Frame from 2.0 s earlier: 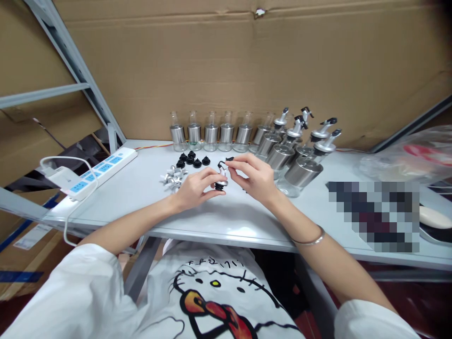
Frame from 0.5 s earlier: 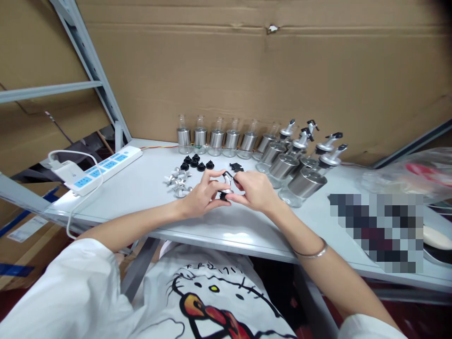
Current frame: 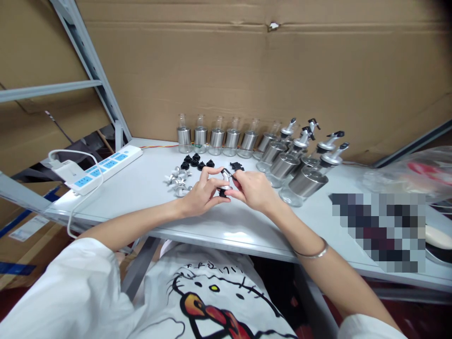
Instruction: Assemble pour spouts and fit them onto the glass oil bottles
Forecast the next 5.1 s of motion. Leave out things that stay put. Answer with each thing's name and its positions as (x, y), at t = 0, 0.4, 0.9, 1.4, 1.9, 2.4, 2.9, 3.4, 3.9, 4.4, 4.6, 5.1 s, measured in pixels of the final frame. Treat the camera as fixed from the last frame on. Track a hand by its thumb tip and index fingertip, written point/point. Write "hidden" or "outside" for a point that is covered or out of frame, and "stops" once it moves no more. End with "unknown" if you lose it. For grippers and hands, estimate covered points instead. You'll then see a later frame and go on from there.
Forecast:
assembled pour spout with black lever: (225, 184) (224, 183) (223, 180) (223, 181) (226, 184) (231, 180) (228, 183) (223, 186) (222, 173) (221, 173) (221, 167) (234, 165)
left hand: (227, 200)/(228, 185) (227, 199)/(227, 184) (226, 195)/(228, 182) (227, 195)/(227, 183) (229, 200)/(229, 187) (225, 191)/(227, 175) (224, 188)/(222, 187) (220, 180)/(215, 187) (220, 178)/(216, 176) (225, 182)/(221, 176) (223, 176)/(220, 172) (224, 167)/(220, 150)
right hand: (224, 194)/(236, 189) (224, 193)/(235, 190) (224, 188)/(237, 191) (223, 187)/(233, 189) (222, 189)/(233, 189) (231, 170)/(231, 182) (229, 174)/(240, 188) (222, 183)/(229, 190) (225, 182)/(225, 176) (225, 182)/(222, 175) (228, 179)/(218, 171) (234, 170)/(230, 163)

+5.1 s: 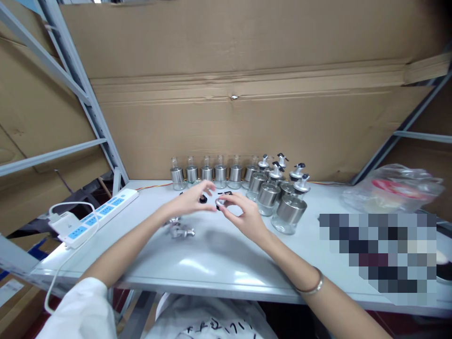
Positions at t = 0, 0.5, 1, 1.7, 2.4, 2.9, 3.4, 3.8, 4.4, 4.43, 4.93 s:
assembled pour spout with black lever: (221, 202) (232, 194) (235, 199) (234, 207) (225, 216) (226, 218) (225, 221) (225, 222) (225, 227) stops
glass oil bottle with steel sleeve: (177, 176) (177, 176) (197, 194) (226, 249) (223, 253) stops
left hand: (214, 203)/(209, 188) (180, 161)/(176, 159) (198, 163)/(191, 161) (240, 240)/(229, 224) (236, 247)/(227, 215) (235, 247)/(223, 216) (235, 246)/(222, 223) (238, 249)/(224, 220) (237, 250)/(224, 227) stops
right hand: (222, 206)/(218, 200) (229, 200)/(225, 195) (236, 205)/(229, 199) (241, 234)/(237, 200) (228, 236)/(222, 214) (231, 237)/(225, 217) (233, 237)/(222, 224) (234, 243)/(232, 229) (236, 254)/(228, 236) (236, 253)/(228, 236) (239, 249)/(229, 240)

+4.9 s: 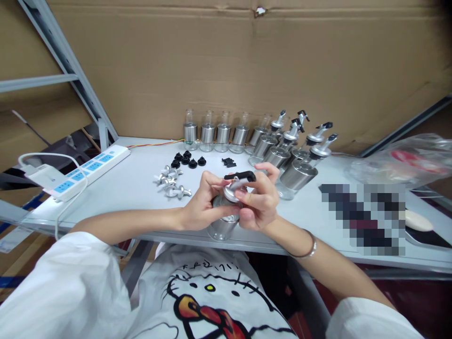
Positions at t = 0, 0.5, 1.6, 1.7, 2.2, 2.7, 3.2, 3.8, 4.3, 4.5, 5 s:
assembled pour spout with black lever: (237, 188) (239, 189) (175, 79) (172, 86) (171, 109) stops
glass oil bottle with steel sleeve: (225, 218) (228, 215) (186, 123) (182, 123) (176, 135) (174, 136) stops
silver spout body: (183, 192) (183, 192) (183, 192) (183, 192) (183, 192) (183, 192) (183, 192) (184, 192) (185, 191) (200, 189) (213, 192)
left hand: (239, 211)/(226, 191) (241, 215)/(228, 189) (187, 100)/(169, 81) (183, 102)/(169, 87) (177, 116)/(169, 109) (176, 118)/(165, 107) (184, 155)/(186, 141) (190, 192)/(184, 187) (186, 196)/(187, 194) (202, 197)/(199, 190) (218, 208)/(222, 191)
right hand: (242, 211)/(232, 202) (258, 201)/(253, 171) (270, 177)/(263, 160) (268, 177)/(262, 161) (257, 176)/(245, 171) (246, 178)/(232, 186) (213, 188)/(214, 190) (208, 220)/(200, 193) (208, 219)/(200, 193) (206, 209)/(202, 197) (218, 183)/(216, 187)

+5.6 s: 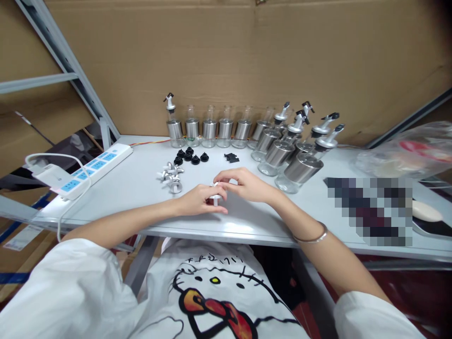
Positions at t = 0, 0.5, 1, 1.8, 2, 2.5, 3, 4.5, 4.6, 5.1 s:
small black spout cap: hidden (247, 180) (247, 180) (244, 178) (243, 179) (231, 182) (222, 185) stops
right hand: (219, 183)/(214, 187) (243, 172)/(243, 175) (253, 175)/(248, 180) (246, 174)/(239, 178) (244, 174)/(238, 178) (227, 178)/(232, 180) (222, 187)/(222, 186) (218, 188)/(229, 194) (220, 179)/(229, 192) (217, 185)/(229, 194)

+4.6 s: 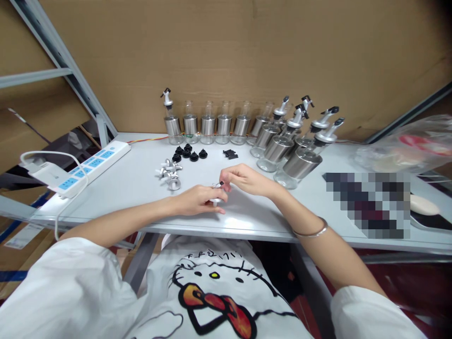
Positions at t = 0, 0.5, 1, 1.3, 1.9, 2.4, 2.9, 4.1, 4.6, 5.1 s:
silver spout body: (217, 192) (218, 192) (216, 187) (217, 184) (218, 188) (219, 186) (223, 179) (225, 174) (232, 169) (234, 158)
small black spout cap: (222, 183) (219, 181) (223, 176) (225, 173) (226, 179) (226, 178) hidden hidden hidden hidden
black ribbed stopper: (194, 156) (194, 156) (194, 156) (194, 156) (194, 156) (194, 156) (194, 156) (195, 156) (214, 171) (215, 168)
left hand: (224, 214)/(223, 206) (224, 217)/(222, 208) (221, 202)/(220, 186) (216, 196)/(217, 185) (219, 205)/(224, 192) (219, 205)/(220, 189) (217, 199)/(219, 175) (197, 150)/(192, 153) (210, 165)/(206, 171) (210, 162)/(206, 174)
right hand: (219, 175)/(228, 189) (216, 181)/(227, 190) (219, 172)/(232, 186) (224, 168)/(226, 181) (226, 181)/(212, 181) (225, 179)/(218, 179) (219, 175)/(222, 175) (222, 169)/(226, 171) (230, 161)/(233, 164) (234, 153)/(242, 156)

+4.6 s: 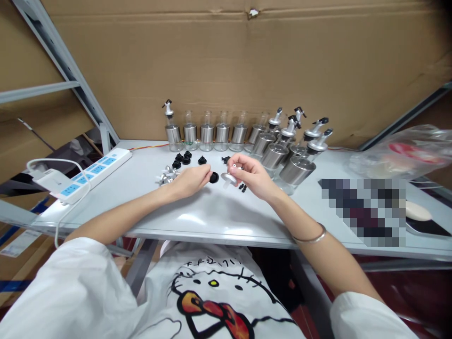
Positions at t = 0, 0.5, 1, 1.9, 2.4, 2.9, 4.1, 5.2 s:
silver spout body: (230, 176) (232, 166) (225, 171) (221, 174) stops
right hand: (228, 169)/(231, 171) (232, 161)/(240, 164) (226, 169)/(232, 168) (222, 174)/(225, 172) (221, 172)/(223, 170) (222, 171)/(224, 170) (221, 176)/(223, 172) (220, 176)/(222, 177)

